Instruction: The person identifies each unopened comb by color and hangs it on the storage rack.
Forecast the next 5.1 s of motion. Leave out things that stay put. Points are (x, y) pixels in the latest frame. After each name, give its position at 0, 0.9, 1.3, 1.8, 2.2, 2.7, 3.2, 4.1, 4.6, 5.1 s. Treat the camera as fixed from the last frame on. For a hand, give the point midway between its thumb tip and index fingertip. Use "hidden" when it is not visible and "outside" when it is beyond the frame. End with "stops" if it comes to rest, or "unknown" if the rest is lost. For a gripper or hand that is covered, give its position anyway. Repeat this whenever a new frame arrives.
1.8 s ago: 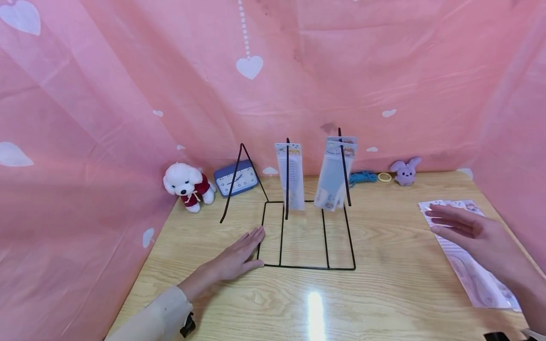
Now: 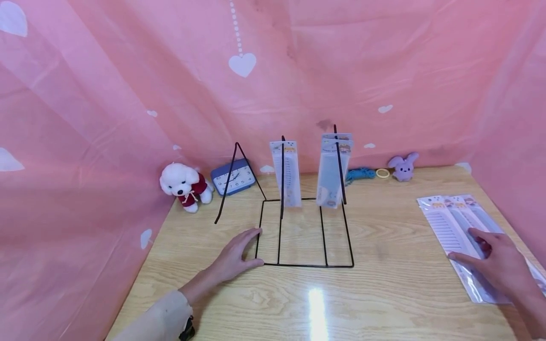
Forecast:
packaged white wide-tooth comb: (453, 243) (456, 242) (458, 241) (464, 237) (468, 222) (450, 191) (425, 183) (328, 246) (297, 266) (296, 269)
right hand: (471, 241) (474, 242) (476, 243) (483, 229) (492, 220) (472, 196) (443, 195) (345, 253) (315, 268) (313, 269)

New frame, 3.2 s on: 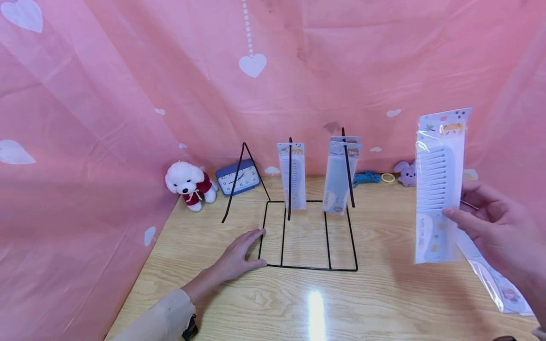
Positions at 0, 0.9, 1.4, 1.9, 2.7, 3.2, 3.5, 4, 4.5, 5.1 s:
packaged white wide-tooth comb: (439, 188) (342, 248) (308, 268) (306, 270) (303, 248) (298, 225) (296, 212) (292, 196) (292, 186) (292, 183)
right hand: (452, 200) (352, 256) (322, 270) (318, 272) (321, 253) (318, 228) (317, 215) (313, 200) (311, 190) (311, 188)

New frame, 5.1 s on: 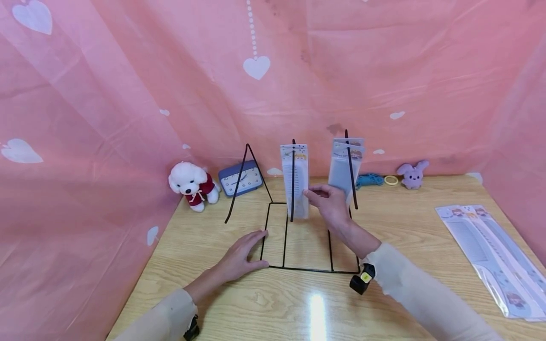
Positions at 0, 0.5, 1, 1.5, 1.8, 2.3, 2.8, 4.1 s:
right hand: (314, 189) (315, 192) (316, 193) (317, 191) (325, 192) (372, 200) (489, 205) (497, 254)

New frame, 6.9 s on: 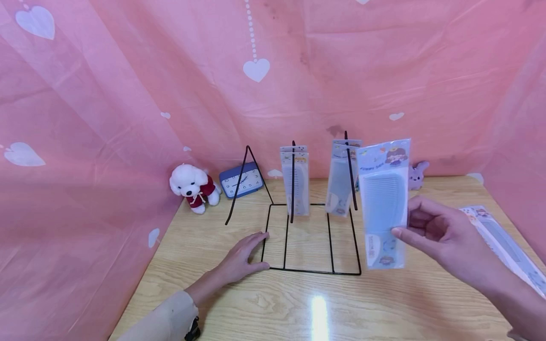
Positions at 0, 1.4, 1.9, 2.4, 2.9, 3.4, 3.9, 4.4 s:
packaged blue fine-tooth comb: (384, 206) (346, 252) (349, 255) (352, 250) (351, 233) (347, 209) (346, 198) (345, 193)
right hand: (403, 227) (359, 263) (360, 262) (364, 260) (367, 242) (362, 217) (362, 205) (360, 201)

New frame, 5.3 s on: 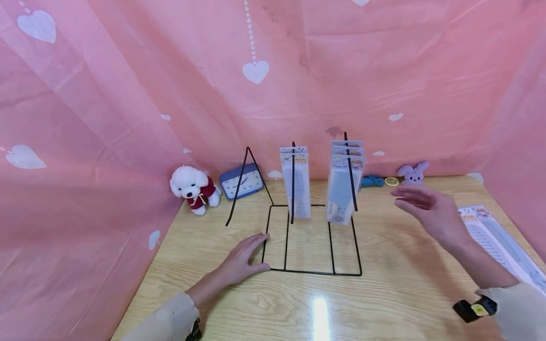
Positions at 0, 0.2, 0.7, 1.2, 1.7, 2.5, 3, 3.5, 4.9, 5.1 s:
packaged white wide-tooth comb: (489, 248) (489, 248) (489, 248) (489, 248) (493, 258) (493, 257) (505, 246) (502, 223) (351, 254) (330, 271)
right hand: (405, 195) (439, 189) (501, 213) (504, 238) (506, 246) (502, 245) (523, 241) (519, 221) (366, 263) (345, 275)

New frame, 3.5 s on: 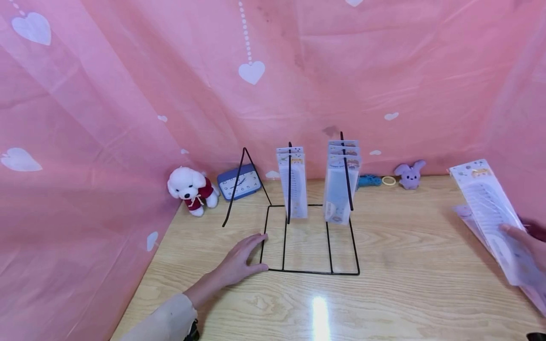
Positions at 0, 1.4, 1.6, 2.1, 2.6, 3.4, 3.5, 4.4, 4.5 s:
packaged white wide-tooth comb: (495, 221) (345, 253) (325, 270) (307, 280) (305, 276) (296, 239) (295, 235) (291, 202) (291, 200)
right hand: (515, 220) (362, 262) (342, 275) (330, 289) (328, 284) (319, 246) (314, 243) (305, 207) (305, 204)

